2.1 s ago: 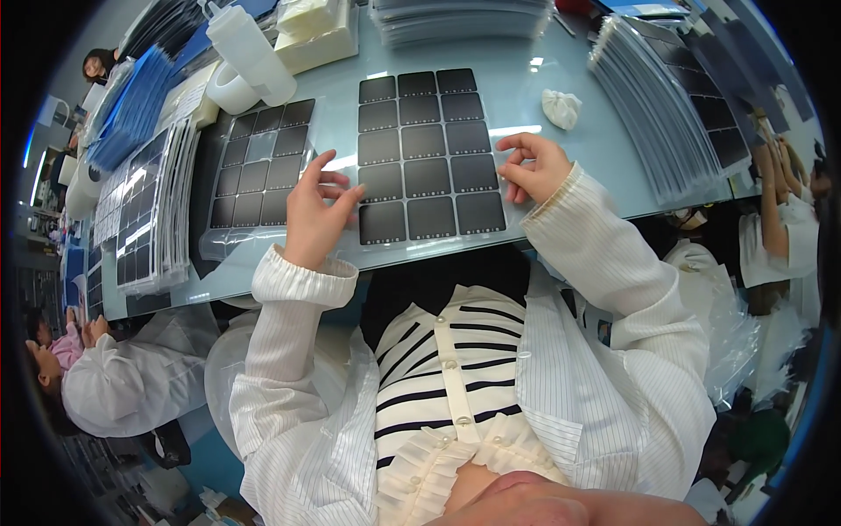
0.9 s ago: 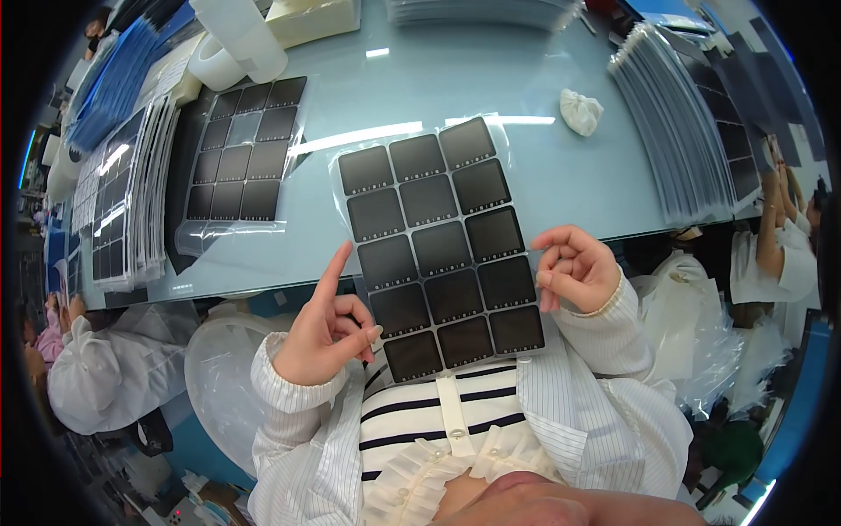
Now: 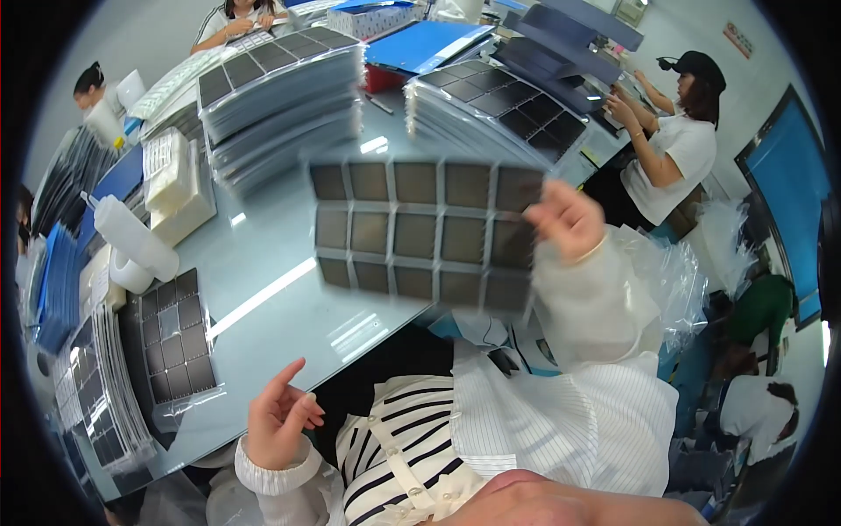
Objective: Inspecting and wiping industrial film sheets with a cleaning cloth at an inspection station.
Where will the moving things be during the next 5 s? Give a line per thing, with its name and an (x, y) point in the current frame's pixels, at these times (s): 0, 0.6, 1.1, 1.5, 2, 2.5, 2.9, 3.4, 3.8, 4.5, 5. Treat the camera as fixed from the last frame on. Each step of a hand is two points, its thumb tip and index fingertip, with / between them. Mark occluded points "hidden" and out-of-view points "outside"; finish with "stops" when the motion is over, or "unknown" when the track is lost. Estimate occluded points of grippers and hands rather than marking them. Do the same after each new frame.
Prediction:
film sheet with dark panels: (418, 234) (504, 103) stops
film sheet with dark panels: (273, 58) (273, 58) (273, 58) (273, 58) (273, 58) (273, 58) (273, 58) (268, 57) (240, 284) (306, 351) (321, 368)
left hand: (308, 400)/(301, 363) (295, 350)/(294, 329) (295, 350)/(294, 330) (294, 352)/(293, 332) (280, 346)/(279, 328) unknown
right hand: (531, 214)/(537, 186) (580, 121)/(582, 125) (579, 121)/(580, 121) (576, 119)/(581, 121) (530, 146)/(553, 137) (437, 140)/(462, 115) (250, 130)/(259, 66) (278, 78)/(275, 71) (298, 258)/(277, 260) (380, 262)/(369, 262) (404, 294)/(405, 303)

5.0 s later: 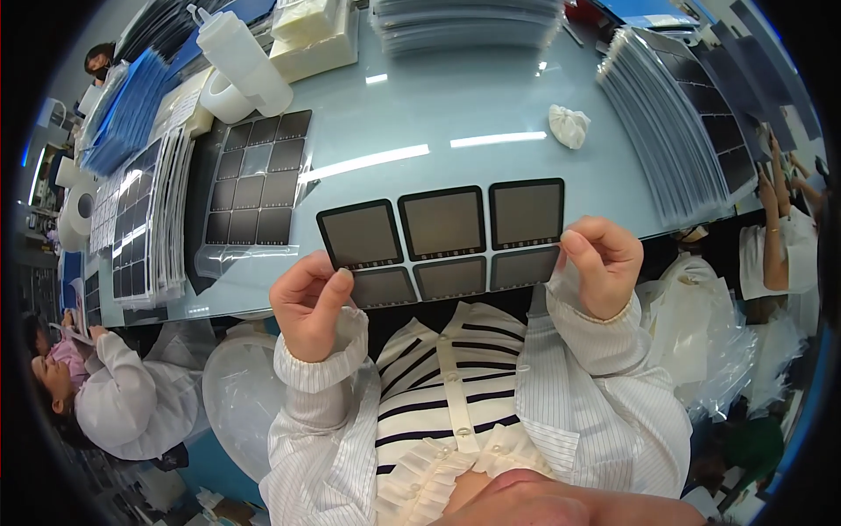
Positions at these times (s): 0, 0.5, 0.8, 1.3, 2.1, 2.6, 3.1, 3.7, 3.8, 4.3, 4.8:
film sheet with dark panels: (449, 279) (499, 284) (507, 285) (488, 286) (442, 293) (438, 295) (439, 293) (436, 275) (435, 275) (446, 275) (473, 270)
left hand: (346, 272)/(345, 275) (411, 301)/(390, 292) (427, 306)/(402, 297) (397, 291)/(380, 294) (332, 283)/(329, 288) (320, 287)/(321, 285) (317, 281)/(320, 288) (337, 299)/(328, 322) (334, 301)/(326, 323) (347, 305)/(331, 328) (380, 317)/(366, 330)
right hand: (569, 238)/(563, 247) (609, 236)/(602, 241) (614, 237)/(609, 240) (605, 237)/(601, 243) (570, 256)/(566, 262) (566, 258)/(561, 263) (567, 241)/(561, 233) (581, 201)/(577, 186) (578, 202)/(574, 189) (588, 203)/(584, 191) (606, 194)/(598, 184)

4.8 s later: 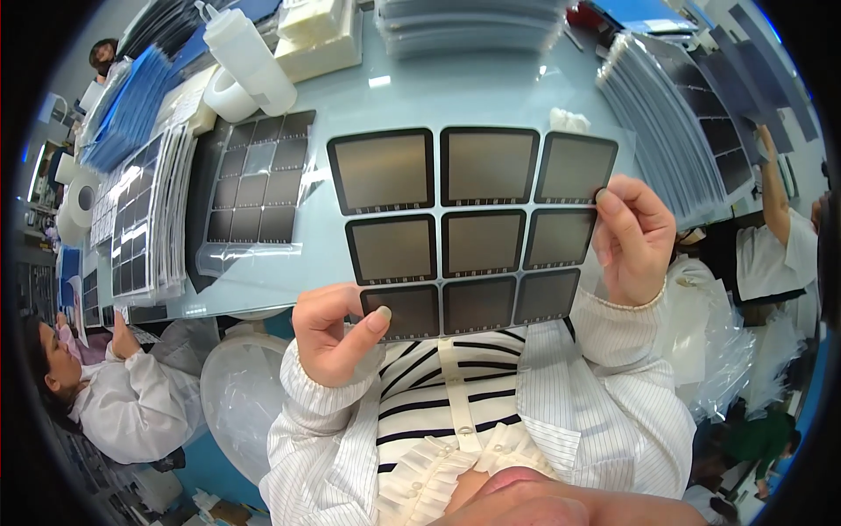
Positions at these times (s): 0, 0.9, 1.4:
film sheet with dark panels: (478, 270) (461, 250) (520, 262)
left hand: (384, 317)/(370, 330) (371, 299)/(352, 319) (419, 304)/(392, 325)
right hand: (606, 197)/(599, 187) (587, 189)/(578, 163) (626, 206)/(624, 177)

